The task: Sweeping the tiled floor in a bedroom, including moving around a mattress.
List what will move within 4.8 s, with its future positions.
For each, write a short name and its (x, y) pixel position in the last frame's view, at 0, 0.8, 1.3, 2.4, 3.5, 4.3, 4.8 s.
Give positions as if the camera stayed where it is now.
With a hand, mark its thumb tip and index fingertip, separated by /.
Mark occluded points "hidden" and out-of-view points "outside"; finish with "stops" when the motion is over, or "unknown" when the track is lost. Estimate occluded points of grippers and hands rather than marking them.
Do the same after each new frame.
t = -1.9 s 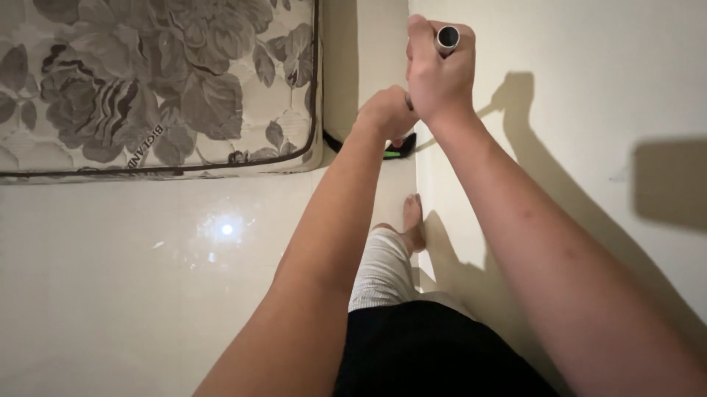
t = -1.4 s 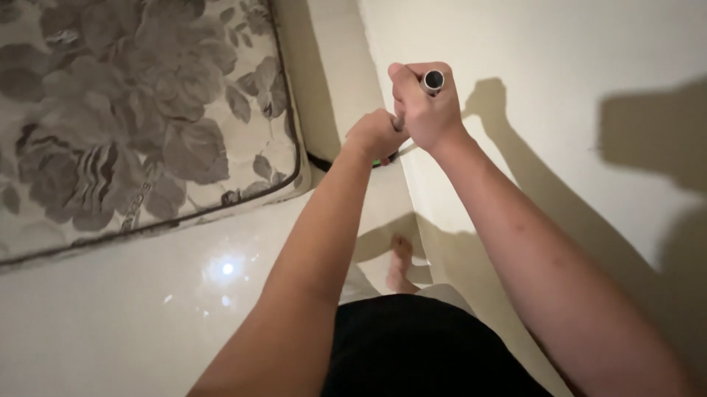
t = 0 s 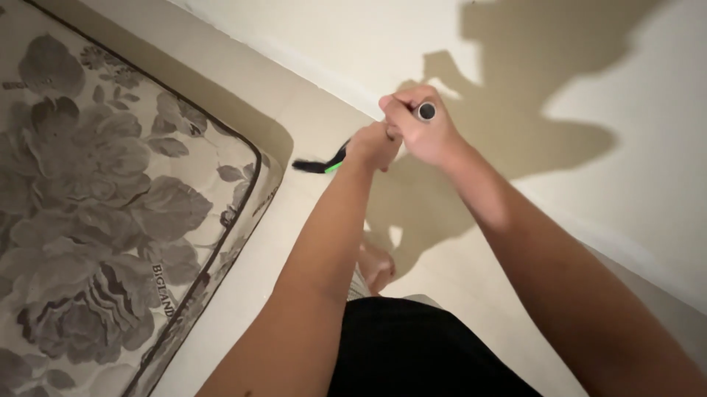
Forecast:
broom with metal handle and green-black head: (390, 132) (397, 146) (400, 143) (404, 139) (406, 135) (406, 127) (387, 124)
left hand: (395, 129)/(393, 142) (399, 147)/(397, 158) (401, 147)/(398, 156) (410, 141)/(402, 155) (407, 139)/(406, 143) (409, 133)/(403, 139) (396, 134)/(387, 141)
right hand: (384, 103)/(397, 130) (396, 117)/(411, 145) (402, 116)/(415, 146) (407, 108)/(418, 138) (410, 96)/(425, 123) (411, 85)/(424, 114) (387, 81)/(402, 109)

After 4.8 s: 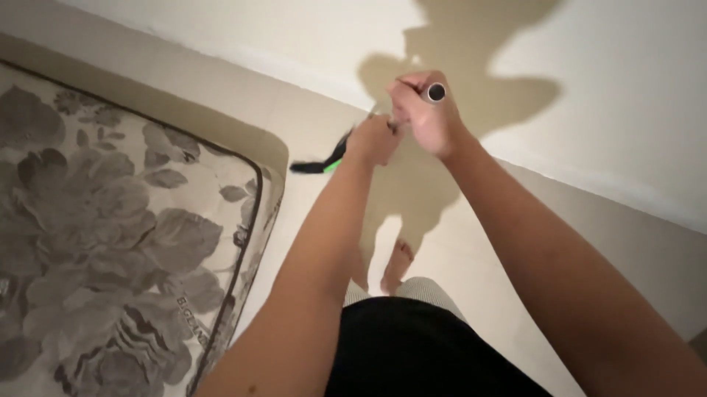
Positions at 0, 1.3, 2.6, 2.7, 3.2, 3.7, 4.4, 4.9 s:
broom with metal handle and green-black head: (392, 126) (389, 142) (364, 137) (364, 134) (361, 124) (359, 120) (365, 122) (368, 124)
left hand: (399, 131)/(390, 139) (396, 146)/(390, 149) (378, 137)/(377, 142) (378, 135)/(373, 137) (375, 127)/(371, 131) (374, 125)/(370, 127) (379, 127)/(371, 126) (381, 127)/(374, 126)
right hand: (391, 86)/(411, 111) (390, 112)/(406, 135) (350, 102)/(367, 128) (350, 100)/(367, 122) (348, 81)/(364, 107) (343, 75)/(360, 101) (351, 76)/(369, 102) (356, 82)/(365, 102)

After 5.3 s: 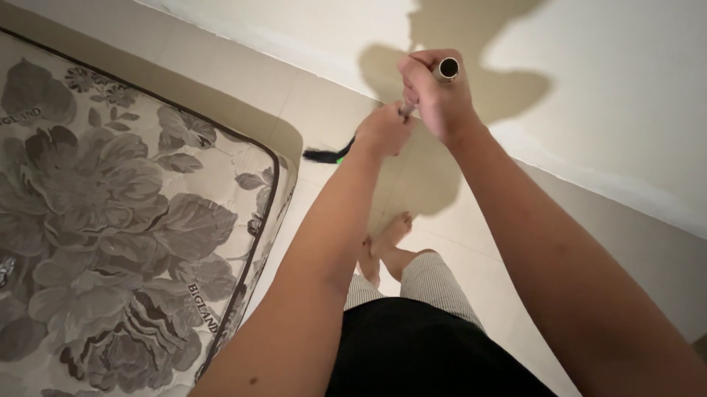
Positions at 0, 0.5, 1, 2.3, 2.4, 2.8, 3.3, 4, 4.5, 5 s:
right hand: (403, 64)/(417, 91) (403, 73)/(418, 99) (395, 70)/(415, 98) (402, 67)/(418, 100) (402, 67)/(420, 97) (384, 72)/(405, 99) (391, 58)/(410, 88) (404, 67)/(423, 94) (422, 71)/(439, 99) (410, 76)/(427, 102)

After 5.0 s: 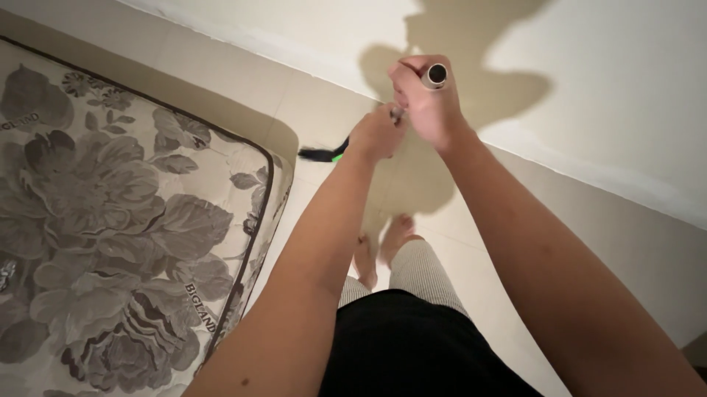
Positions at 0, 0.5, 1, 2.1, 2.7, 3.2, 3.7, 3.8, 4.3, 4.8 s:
broom with metal handle and green-black head: (395, 114) (383, 82) (385, 98) outside (293, 7) (442, 41) (519, 101) (524, 101) (391, 263) (385, 278)
left hand: (404, 120)/(401, 116) (389, 94)/(380, 96) (382, 89)/(382, 80) outside/(274, 9) (309, 22)/(302, 40) (435, 55)/(416, 60) (505, 114)/(482, 113) (506, 113)/(482, 115) (378, 234)/(364, 240) (383, 250)/(366, 261)
right hand: (391, 69)/(408, 95) (372, 26)/(391, 60) (401, 79)/(414, 98) outside outside outside (560, 36)/(569, 75) (576, 32)/(582, 79) (403, 281)/(429, 289) (387, 299)/(416, 300)

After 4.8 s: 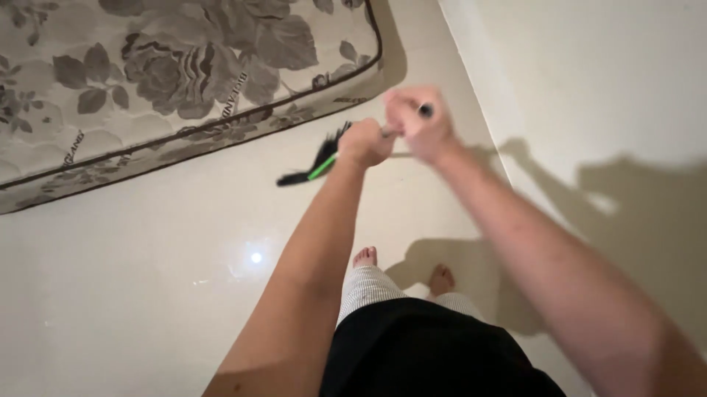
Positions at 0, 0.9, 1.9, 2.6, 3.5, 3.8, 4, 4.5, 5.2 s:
broom with metal handle and green-black head: (386, 131) (534, 88) (532, 115) (465, 174) (523, 116) (520, 138) (491, 175) (468, 188) (357, 90)
left hand: (396, 138)/(375, 141) (515, 99)/(491, 103) (533, 135)/(532, 140) (467, 181)/(470, 186) (516, 139)/(505, 145) (510, 153)/(494, 159) (483, 191)/(486, 189) (465, 198)/(454, 188) (369, 101)/(363, 106)
right hand: (388, 94)/(401, 123) (602, 24)/(603, 73) (574, 75)/(558, 108) (493, 138)/(475, 166) (561, 80)/(534, 104) (580, 91)/(543, 121) (553, 132)/(520, 161) (523, 146)/(492, 187) (363, 26)/(356, 68)

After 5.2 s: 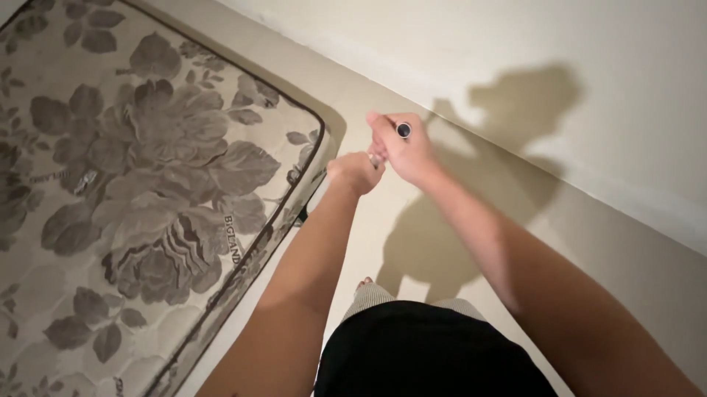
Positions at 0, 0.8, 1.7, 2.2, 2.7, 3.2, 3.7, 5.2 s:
broom with metal handle and green-black head: (376, 160) (575, 173) (422, 194) (332, 257) (461, 181) (577, 145) (505, 105) (624, 95)
left hand: (377, 161)/(370, 168) (558, 182)/(533, 192) (414, 196)/(396, 199) (337, 243)/(330, 248) (458, 185)/(447, 202) (554, 158)/(534, 171) (488, 112)/(471, 121) (591, 121)/(573, 119)
right hand: (372, 113)/(386, 145) (614, 119)/(645, 144) (434, 151)/(459, 180) (326, 259)/(348, 271) (457, 148)/(491, 158) (617, 94)/(651, 115) (543, 60)/(562, 88) (688, 31)/(691, 69)

